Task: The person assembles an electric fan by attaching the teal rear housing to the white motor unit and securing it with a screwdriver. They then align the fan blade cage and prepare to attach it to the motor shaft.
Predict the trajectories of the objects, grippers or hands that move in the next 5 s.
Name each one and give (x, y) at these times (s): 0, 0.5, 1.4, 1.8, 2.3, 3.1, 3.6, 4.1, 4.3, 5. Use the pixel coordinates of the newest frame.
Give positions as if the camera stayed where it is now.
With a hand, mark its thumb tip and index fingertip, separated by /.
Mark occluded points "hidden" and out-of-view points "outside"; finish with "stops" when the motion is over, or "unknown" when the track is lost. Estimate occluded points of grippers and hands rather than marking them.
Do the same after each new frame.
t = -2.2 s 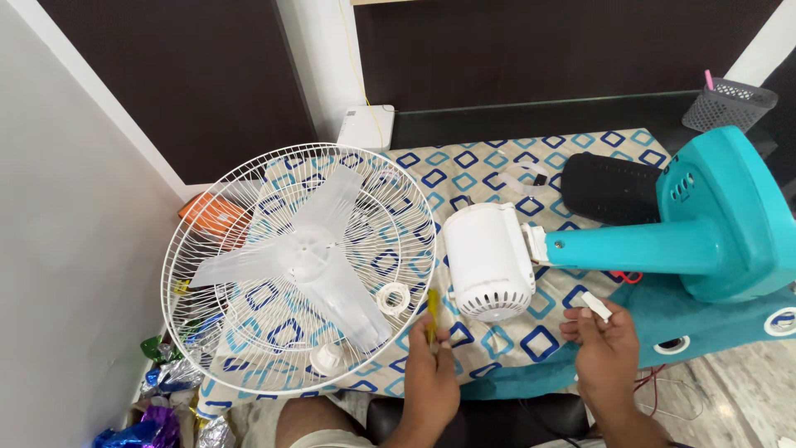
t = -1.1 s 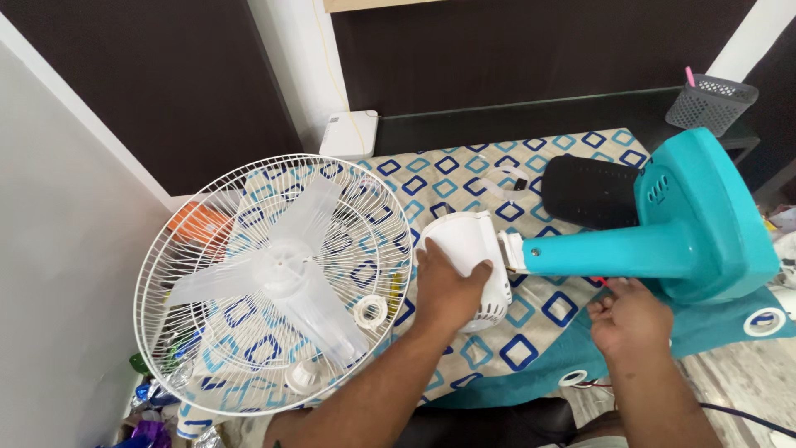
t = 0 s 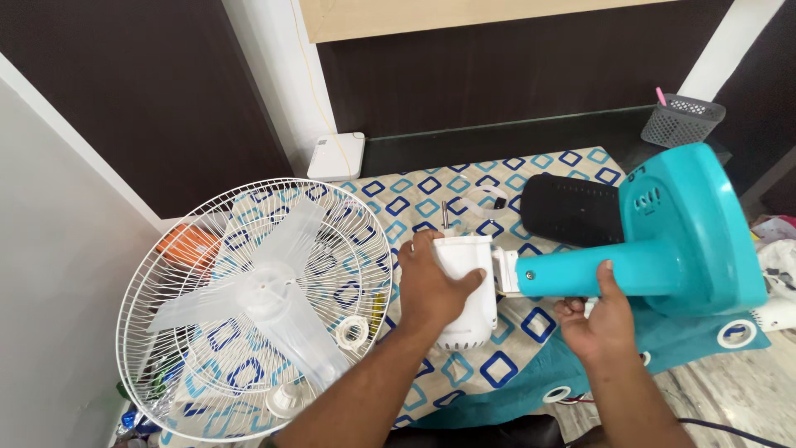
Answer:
fan body with teal stand and white motor: (595, 271) (607, 278) (618, 289) (617, 286) (618, 287) (617, 287) (615, 285) (613, 282) (615, 286) (621, 285)
left hand: (483, 275)/(438, 236) (507, 328)/(465, 301) (493, 325)/(433, 243) (487, 322)/(429, 239) (491, 324)/(440, 246) (438, 264)/(453, 249) (448, 255)/(453, 238) (442, 251)/(453, 247) (447, 287)/(448, 253) (428, 304)/(422, 294)
right hand: (608, 260)/(588, 271) (629, 268)/(594, 273) (529, 290)/(525, 268) (519, 286)/(514, 268) (522, 266)/(510, 264) (519, 262)/(514, 268) (517, 261)/(508, 265) (526, 260)/(507, 260) (533, 287)/(517, 261) (592, 286)/(584, 293)

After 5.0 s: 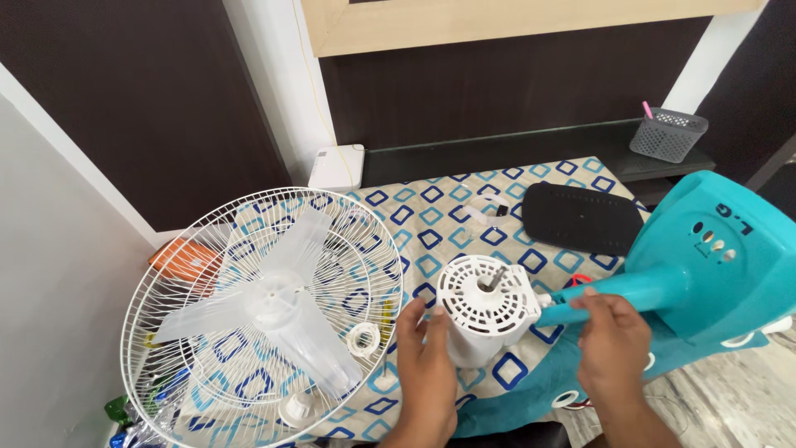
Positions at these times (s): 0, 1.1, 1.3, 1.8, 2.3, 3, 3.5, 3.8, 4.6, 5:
fan body with teal stand and white motor: (618, 292) (618, 297) (621, 299) (623, 293) (606, 276) (588, 262) (587, 258) (588, 255) (592, 252) (588, 242)
small white plastic piece: hidden hidden hidden hidden (606, 309) (595, 298) (591, 299) (596, 304) (564, 283) (571, 275)
left hand: (435, 314)/(426, 305) (418, 308)/(495, 319) (423, 304)/(488, 314) (438, 298)/(494, 311) (427, 282)/(480, 291) (427, 287)/(445, 283) (460, 282)/(429, 271) (516, 276)/(505, 247) (516, 285)/(516, 253) (520, 284)/(517, 257)
right hand: (591, 294)/(583, 301) (603, 282)/(602, 291) (606, 285)/(606, 294) (613, 284)/(614, 291) (610, 282)/(606, 284) (607, 266)/(594, 268) (625, 268)/(588, 275) (606, 266)/(580, 279) (568, 289)/(564, 272) (570, 283)/(573, 267)

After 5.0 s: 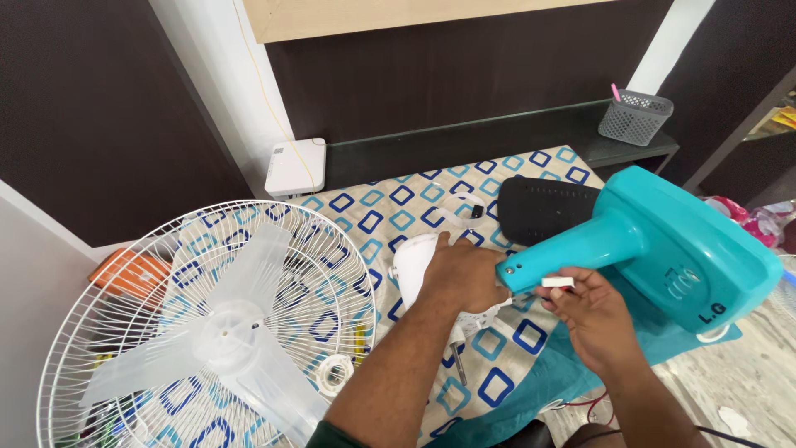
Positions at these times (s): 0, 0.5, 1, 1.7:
small white plastic piece: (557, 283) (525, 250) (517, 259) (518, 257)
left hand: (505, 301)/(500, 268) (508, 299)/(493, 273) (507, 290)/(487, 282) (505, 292)/(492, 272)
right hand: (557, 292)/(559, 274) (518, 257)/(531, 245) (510, 279)/(509, 266) (522, 261)/(546, 278)

